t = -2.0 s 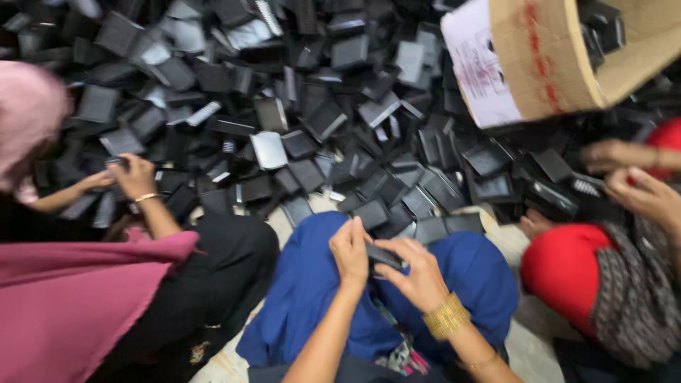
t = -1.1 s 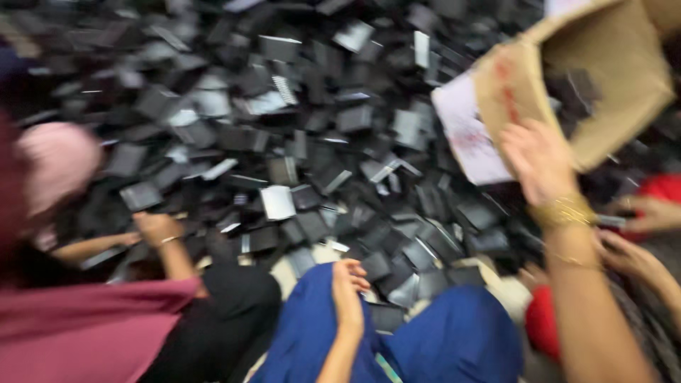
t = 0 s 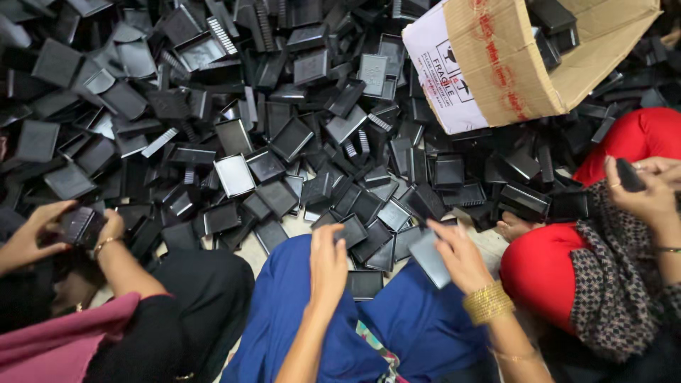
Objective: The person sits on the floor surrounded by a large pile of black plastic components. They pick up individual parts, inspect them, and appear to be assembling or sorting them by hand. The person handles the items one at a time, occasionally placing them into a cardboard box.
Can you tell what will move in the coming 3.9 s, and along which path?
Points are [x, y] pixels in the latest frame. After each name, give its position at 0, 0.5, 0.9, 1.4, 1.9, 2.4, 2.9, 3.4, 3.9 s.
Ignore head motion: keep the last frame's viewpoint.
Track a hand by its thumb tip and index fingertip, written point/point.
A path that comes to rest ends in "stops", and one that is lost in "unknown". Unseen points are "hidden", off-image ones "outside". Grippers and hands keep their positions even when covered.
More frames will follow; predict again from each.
black plastic case half: [332, 229] [355, 225] [377, 256] [373, 238] [371, 252] [351, 289] outside hidden hidden
black plastic case half: [432, 259] [437, 256] [386, 254] [386, 228] [387, 232] [353, 285] outside hidden hidden
black plastic case: hidden hidden hidden hidden hidden hidden hidden [405, 149] [360, 276]
left hand: [343, 243]/[340, 230] [358, 241]/[355, 232] [363, 240]/[358, 223] [365, 226]/[372, 213] [349, 229]/[361, 225] [313, 239]/[336, 262] [309, 241]/[327, 232] [327, 239]/[342, 244] [335, 234]/[350, 233]
right hand: [436, 242]/[430, 222] [430, 269]/[445, 245] [387, 261]/[387, 239] [382, 234]/[393, 199] [377, 238]/[386, 199] [362, 302]/[364, 281] [488, 93]/[484, 86] [389, 168]/[411, 146] [356, 299]/[362, 271]

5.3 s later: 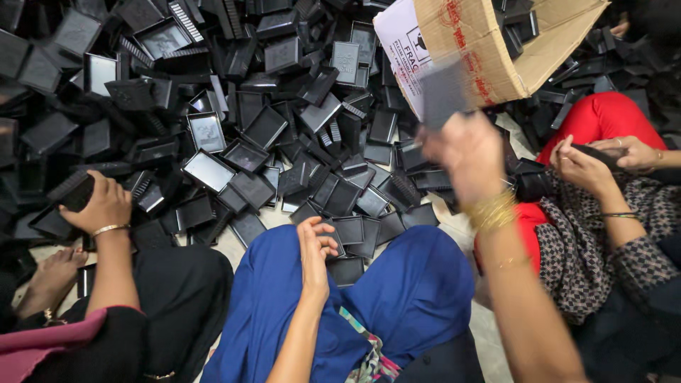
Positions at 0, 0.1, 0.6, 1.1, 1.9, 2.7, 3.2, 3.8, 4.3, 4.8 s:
black plastic case: [445, 94] [520, 8] hidden hidden hidden hidden hidden hidden hidden hidden
black plastic case half: hidden hidden [403, 191] [374, 198] [312, 233] [319, 235] [333, 236] [327, 263] [540, 14] hidden
black plastic case half: hidden hidden [349, 229] [349, 229] [353, 226] [327, 233] [337, 234] [329, 260] [542, 11] hidden
left hand: [306, 228]/[320, 222] [301, 228]/[313, 222] [311, 224]/[317, 223] [313, 222]/[316, 212] [278, 223]/[314, 208] [305, 218]/[317, 203] [300, 224]/[314, 207] [282, 229]/[310, 249] [290, 227]/[307, 226] [321, 226]/[327, 221]
right hand: [440, 143]/[440, 132] [461, 92]/[457, 75] [406, 194]/[413, 184] [384, 207]/[391, 195] [319, 260]/[328, 227] [335, 254]/[337, 218] [345, 249]/[351, 223] [339, 279]/[339, 259] [462, 84]/[470, 82] [397, 187]/[406, 174]

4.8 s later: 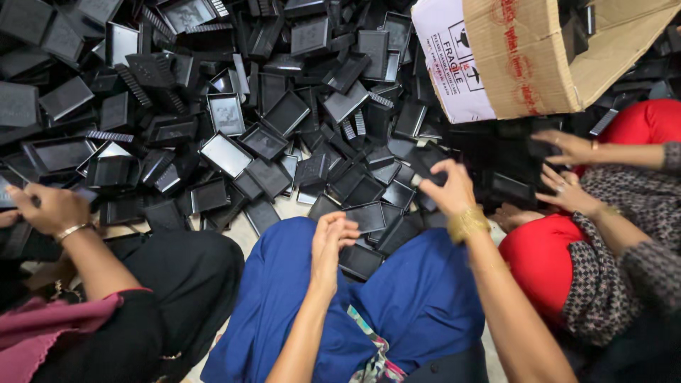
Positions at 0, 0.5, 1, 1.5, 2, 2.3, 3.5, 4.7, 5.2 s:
black plastic case half: [428, 165] [359, 240] [335, 237] [356, 244] [333, 235] [334, 235] [348, 240] [349, 238] [358, 241]
black plastic case half: hidden [365, 256] [435, 283] [413, 265] [368, 253] [365, 235] [354, 241] [357, 238] [362, 240]
left hand: [337, 221]/[342, 215] [341, 219]/[358, 213] [308, 211]/[339, 206] [342, 218]/[354, 210] [313, 213]/[328, 204] [313, 211]/[329, 201] [336, 216]/[352, 204] [333, 214]/[348, 201] [326, 219]/[338, 201]
right hand: [419, 186]/[429, 172] [379, 267]/[376, 248] [450, 279]/[434, 246] [414, 275]/[431, 251] [376, 269]/[386, 249] [363, 256]/[375, 230] [354, 260]/[362, 212] [353, 261]/[365, 214] [355, 264]/[367, 218]

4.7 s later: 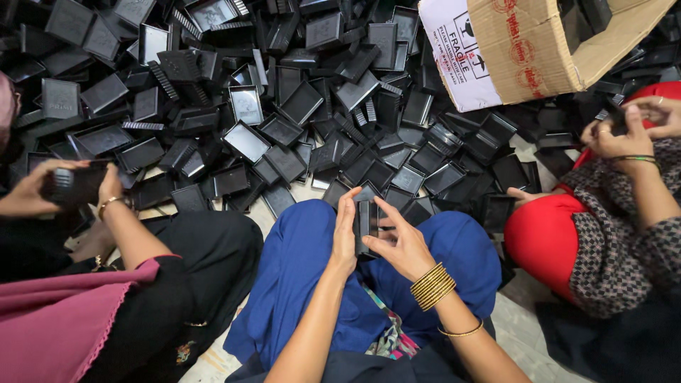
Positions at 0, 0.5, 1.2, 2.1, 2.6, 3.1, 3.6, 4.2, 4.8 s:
black plastic case half: hidden hidden hidden [364, 206] [366, 199] [382, 219] [361, 210] [371, 216] [368, 247]
black plastic case half: hidden hidden hidden hidden [410, 189] [396, 217] [389, 213] [379, 216] [370, 243]
left hand: [346, 199]/[361, 188] [339, 203]/[351, 187] [317, 210]/[344, 213] [333, 209]/[347, 210] [363, 221]/[362, 210] [365, 225]/[373, 206] [355, 213]/[356, 188] [359, 210]/[373, 191] [330, 207]/[349, 230]
right hand: [365, 244]/[377, 199] [368, 246]/[379, 202] [377, 243]/[392, 233] [425, 161]/[442, 147] [407, 205]/[431, 196] [396, 238]/[398, 220] [385, 234]/[402, 207] [373, 242]/[393, 193] [375, 265]/[379, 215]

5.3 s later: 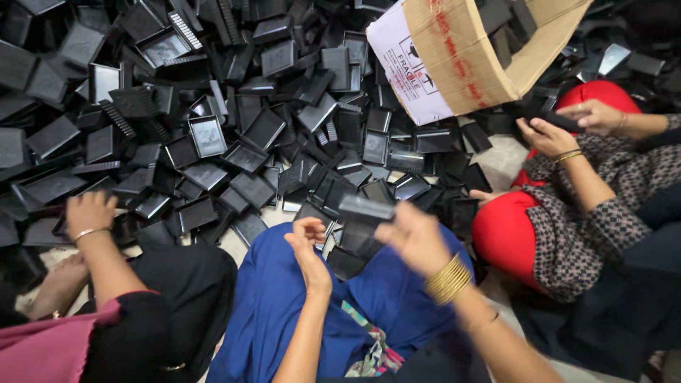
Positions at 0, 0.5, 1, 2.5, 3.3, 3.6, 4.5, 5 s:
black plastic case half: [365, 216] [524, 7] hidden hidden hidden hidden hidden hidden
black plastic case half: [367, 211] [526, 4] hidden hidden hidden hidden hidden hidden
black plastic case half: hidden [402, 158] [350, 225] [336, 230] [335, 234] [336, 235] [330, 263] [451, 73]
black plastic case half: hidden hidden hidden [414, 249] [375, 209] [345, 233] [331, 259] [453, 69]
left hand: [288, 236]/[318, 228] [291, 231]/[313, 229] [338, 225]/[324, 211] [322, 226]/[344, 221] [316, 218]/[331, 205] [323, 219]/[335, 204] [289, 227]/[317, 248] [277, 234]/[296, 221]
right hand: [380, 227]/[398, 223] [402, 154]/[407, 137] [361, 242]/[365, 237] [436, 253]/[446, 235] [378, 235]/[392, 217] [344, 245]/[356, 216] [342, 282]/[341, 251] [442, 106]/[454, 103]

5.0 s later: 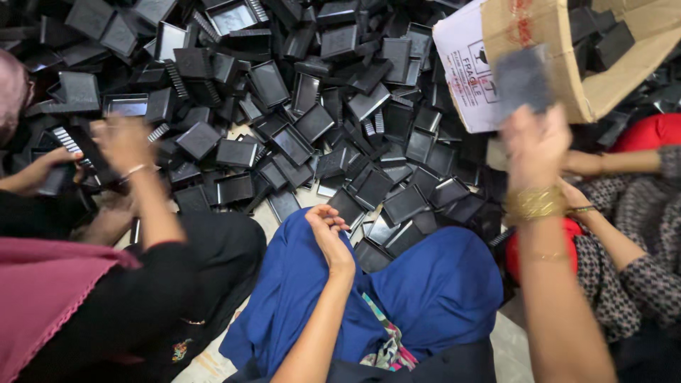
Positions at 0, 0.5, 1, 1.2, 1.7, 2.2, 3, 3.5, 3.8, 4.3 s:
black plastic case: hidden hidden [428, 160] [526, 86] hidden hidden hidden hidden hidden hidden
black plastic case half: hidden hidden hidden hidden [381, 119] [366, 179] [345, 222] [336, 229] [352, 226] [369, 246]
black plastic case half: hidden hidden hidden hidden hidden hidden hidden [477, 164] [391, 203] [383, 243]
left hand: [309, 217]/[329, 207] [302, 223]/[321, 214] [314, 215]/[326, 213] [315, 215]/[327, 214] [318, 217]/[331, 215] [330, 211]/[331, 203] [335, 214]/[336, 210] [319, 207]/[347, 205] [336, 207]/[356, 196] [363, 218]/[371, 214]
right hand: [506, 116]/[519, 115] [332, 189]/[334, 157] [425, 172]/[439, 145] [505, 114]/[530, 89] [363, 131]/[392, 97] [370, 204]/[372, 159] [421, 204]/[425, 185] [460, 185]/[466, 176] [415, 208]/[412, 196] [382, 243]/[381, 220]

